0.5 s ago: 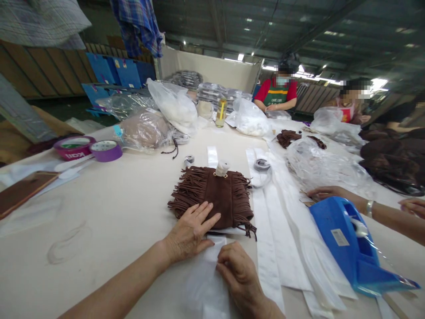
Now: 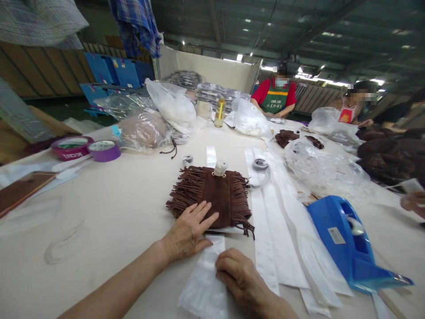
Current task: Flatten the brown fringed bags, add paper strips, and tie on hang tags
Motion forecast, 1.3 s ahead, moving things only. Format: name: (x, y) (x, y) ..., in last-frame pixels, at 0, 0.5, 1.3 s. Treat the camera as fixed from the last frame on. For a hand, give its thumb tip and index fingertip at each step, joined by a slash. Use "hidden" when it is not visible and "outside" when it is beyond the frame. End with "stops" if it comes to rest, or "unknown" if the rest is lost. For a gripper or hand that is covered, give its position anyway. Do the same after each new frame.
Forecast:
right hand: (220, 273)/(217, 279) (223, 270)/(219, 279) (223, 271)/(212, 267)

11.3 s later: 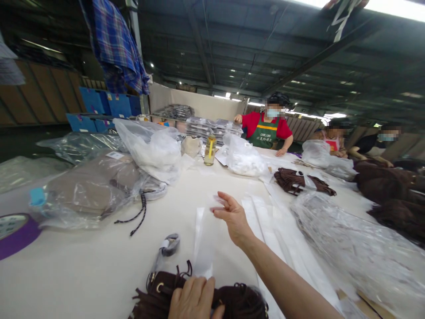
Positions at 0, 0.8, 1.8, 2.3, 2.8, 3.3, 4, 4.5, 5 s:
white paper strip: (209, 235) (212, 241) outside outside outside outside outside outside outside
right hand: (215, 212)/(218, 195) (218, 212)/(219, 208) outside unknown

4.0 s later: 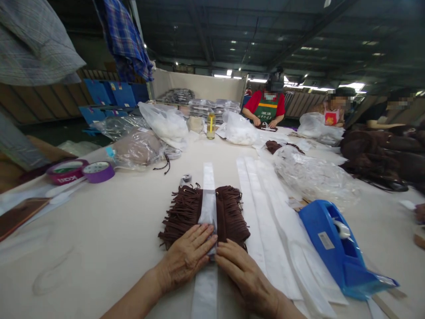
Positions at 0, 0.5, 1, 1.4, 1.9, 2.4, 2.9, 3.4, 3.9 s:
white paper strip: (209, 213) (208, 218) (208, 217) (208, 214) (208, 213) (207, 213) (207, 216) (206, 230) (208, 220)
left hand: (205, 252)/(217, 237) (207, 253)/(217, 238) (207, 254)/(216, 238) (207, 253)/(216, 239) (207, 253)/(217, 241) (207, 253)/(216, 241) (208, 252)/(214, 243) (208, 256)/(218, 247) (204, 245)/(200, 222)
right hand: (230, 272)/(213, 262) (225, 298)/(211, 290) (217, 292)/(209, 296) (214, 294)/(203, 291) (209, 284)/(205, 293) (207, 294)/(202, 297) (219, 273)/(211, 267) (216, 252)/(215, 259) (214, 218)/(215, 223)

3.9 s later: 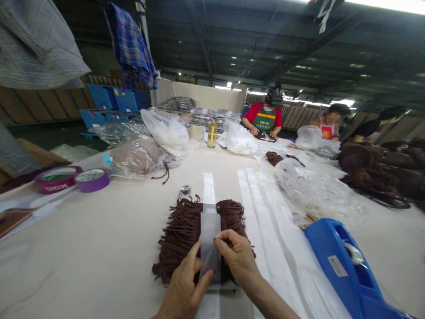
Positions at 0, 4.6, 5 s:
brown fringed bag: (203, 241) hidden (201, 230)
white paper strip: (210, 241) (212, 222) (209, 217)
right hand: (217, 239)/(217, 245) (212, 208)/(211, 203) (210, 240)/(204, 231)

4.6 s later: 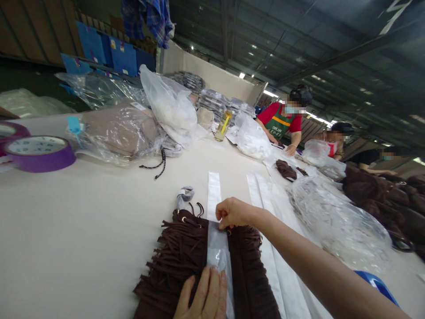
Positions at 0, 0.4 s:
right hand: (220, 231)/(218, 222) (218, 299)/(209, 278)

